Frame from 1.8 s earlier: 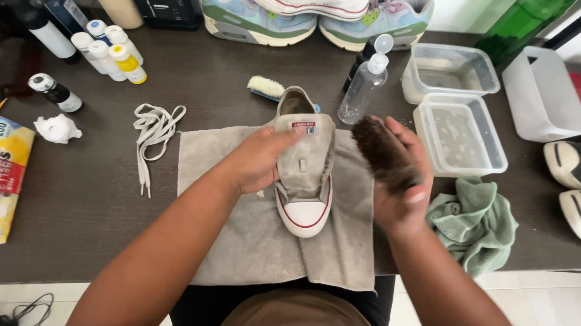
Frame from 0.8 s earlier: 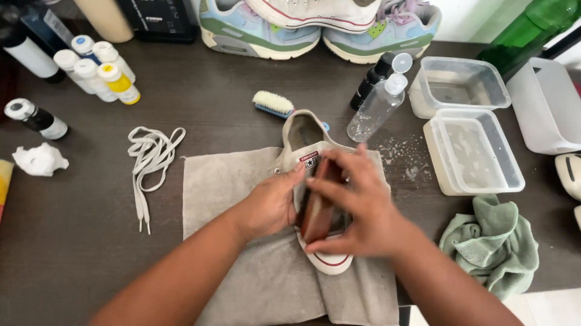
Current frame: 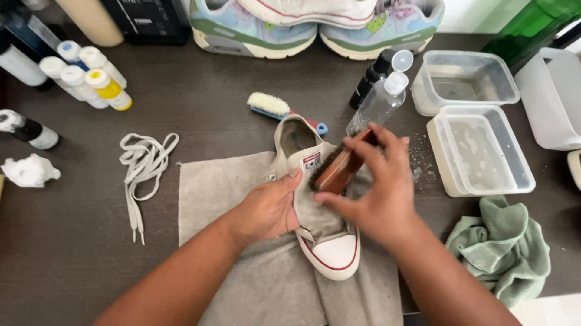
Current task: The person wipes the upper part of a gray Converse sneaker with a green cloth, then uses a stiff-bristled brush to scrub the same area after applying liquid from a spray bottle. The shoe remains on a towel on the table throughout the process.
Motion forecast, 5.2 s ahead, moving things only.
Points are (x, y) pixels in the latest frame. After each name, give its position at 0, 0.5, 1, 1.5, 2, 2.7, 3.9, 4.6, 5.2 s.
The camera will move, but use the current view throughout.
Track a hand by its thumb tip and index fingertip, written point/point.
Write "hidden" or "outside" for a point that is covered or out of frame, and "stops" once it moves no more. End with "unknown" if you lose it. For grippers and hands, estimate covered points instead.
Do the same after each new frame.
gray Converse sneaker without laces: (318, 199) (317, 200) (317, 199) (318, 201) (319, 201) (323, 202) (329, 205) (331, 206) (337, 207)
brown wooden scrub brush: (344, 164) (312, 208) (332, 169) (317, 192) (314, 191) (307, 209) (335, 183) (316, 218) (317, 209)
left hand: (300, 171)/(336, 171) (299, 174)/(334, 176) (297, 176)/(338, 175) (297, 181)/(328, 156) (295, 177)/(333, 180) (288, 166)/(331, 164) (306, 176)/(330, 212) (295, 184)/(345, 177) (306, 193)/(346, 173)
right hand: (316, 202)/(347, 143) (305, 266)/(302, 189) (311, 201)/(336, 142) (309, 236)/(315, 174) (298, 238)/(310, 168) (300, 263)/(297, 194) (311, 220)/(326, 165) (303, 266)/(300, 203) (298, 259)/(302, 195)

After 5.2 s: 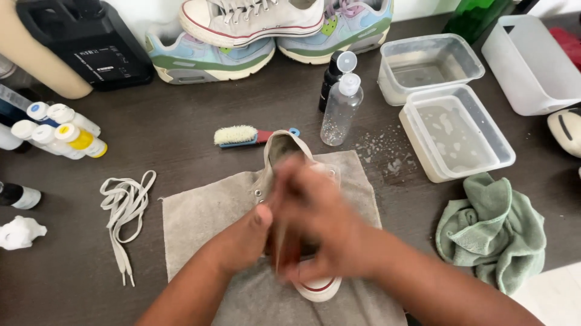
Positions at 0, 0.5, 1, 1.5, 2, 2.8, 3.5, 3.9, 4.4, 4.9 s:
gray Converse sneaker without laces: (302, 217) (300, 217) (301, 216) (301, 217) (304, 214) (295, 212) (292, 211) (301, 213) (297, 212) (297, 209)
brown wooden scrub brush: (287, 222) (317, 168) (284, 230) (321, 164) (302, 195) (283, 213) (290, 226) (318, 177) (295, 232) (314, 198)
left hand: (261, 212)/(311, 180) (256, 211)/(312, 198) (266, 210)/(320, 189) (277, 208)/(286, 219) (277, 168)/(306, 162) (264, 186)/(298, 173) (279, 205)/(283, 159) (278, 189)/(299, 165) (271, 187)/(290, 162) (270, 184)/(289, 158)
right hand: (277, 274)/(267, 211) (291, 206)/(312, 145) (280, 277)/(268, 229) (294, 203)/(316, 147) (291, 233)/(292, 184) (282, 268)/(278, 182) (288, 277)/(284, 192) (301, 218)/(323, 146) (293, 289)/(281, 203) (301, 237)/(312, 165)

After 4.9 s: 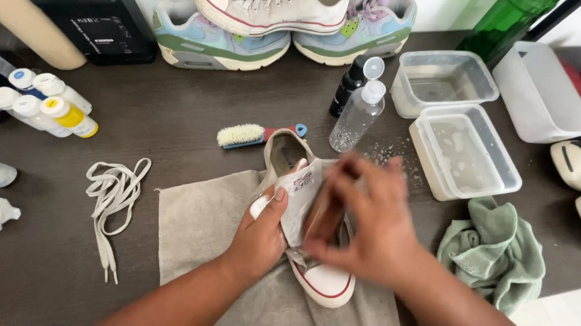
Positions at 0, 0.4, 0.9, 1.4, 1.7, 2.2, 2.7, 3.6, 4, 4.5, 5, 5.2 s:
gray Converse sneaker without laces: (309, 218) (308, 218) (308, 218) (307, 218) (307, 218) (308, 219) (307, 218) (306, 219) (307, 220) (315, 226) (325, 229) (312, 224)
brown wooden scrub brush: (327, 208) (318, 244) (336, 204) (326, 224) (329, 224) (304, 233) (325, 197) (314, 196) (331, 178) (307, 234) (336, 196) (326, 208)
left hand: (284, 190)/(303, 163) (281, 189)/(302, 162) (283, 188)/(302, 161) (280, 187)/(301, 160) (280, 187)/(302, 160) (278, 186)/(301, 162) (280, 185)/(302, 159) (282, 186)/(315, 183) (287, 200)/(319, 163) (293, 217)/(317, 166) (314, 235)/(338, 172) (283, 222)/(296, 192)
right hand: (308, 248)/(330, 173) (313, 300)/(298, 218) (310, 243)/(343, 169) (309, 262)/(329, 183) (318, 260)/(324, 188) (293, 290)/(292, 219) (301, 242)/(322, 174) (299, 245)/(310, 178) (307, 220)/(335, 158) (299, 288)/(291, 223) (310, 238)/(344, 168) (309, 253)/(324, 188)

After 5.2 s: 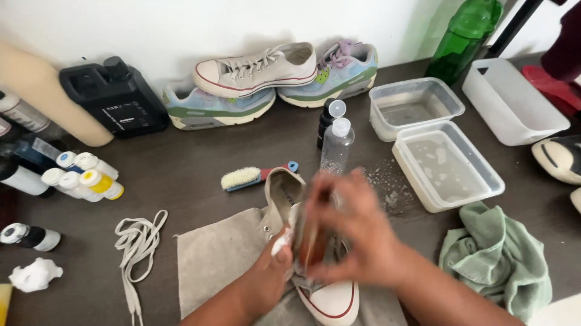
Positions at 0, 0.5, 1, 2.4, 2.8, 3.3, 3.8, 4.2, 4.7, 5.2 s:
brown wooden scrub brush: (313, 230) (309, 254) (330, 198) (309, 240) (309, 255) (317, 224) (319, 211) (315, 230) (319, 214) (299, 254)
left hand: (282, 249)/(295, 222) (293, 253)/(321, 241) (292, 249)/(296, 220) (289, 229)/(314, 216) (293, 207)/(313, 204) (284, 207)/(308, 201) (284, 207)/(309, 201) (283, 208)/(309, 202) (287, 209)/(312, 201) (282, 209)/(302, 201)
right hand: (305, 274)/(307, 213) (289, 292)/(288, 245) (313, 230)/(337, 168) (298, 284)/(303, 207) (308, 304)/(298, 227) (312, 267)/(313, 191) (309, 244)/(317, 179) (308, 266)/(311, 201) (305, 249)/(311, 190) (301, 305)/(285, 229)

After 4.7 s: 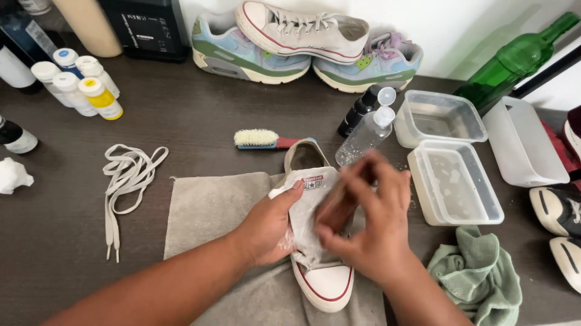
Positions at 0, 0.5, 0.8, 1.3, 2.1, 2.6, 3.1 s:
brown wooden scrub brush: (343, 197) (314, 232) (311, 232) (333, 196) (332, 191) (307, 224) (346, 179)
left hand: (305, 184)/(330, 183) (302, 182)/(322, 180) (301, 182)/(323, 183) (305, 184)/(332, 180) (306, 184)/(333, 188) (299, 179)/(329, 186) (304, 186)/(349, 198)
right hand: (316, 228)/(343, 171) (302, 281)/(307, 203) (299, 282)/(299, 213) (308, 230)/(345, 166) (310, 230)/(348, 165) (292, 272)/(303, 195) (320, 208)/(366, 149)

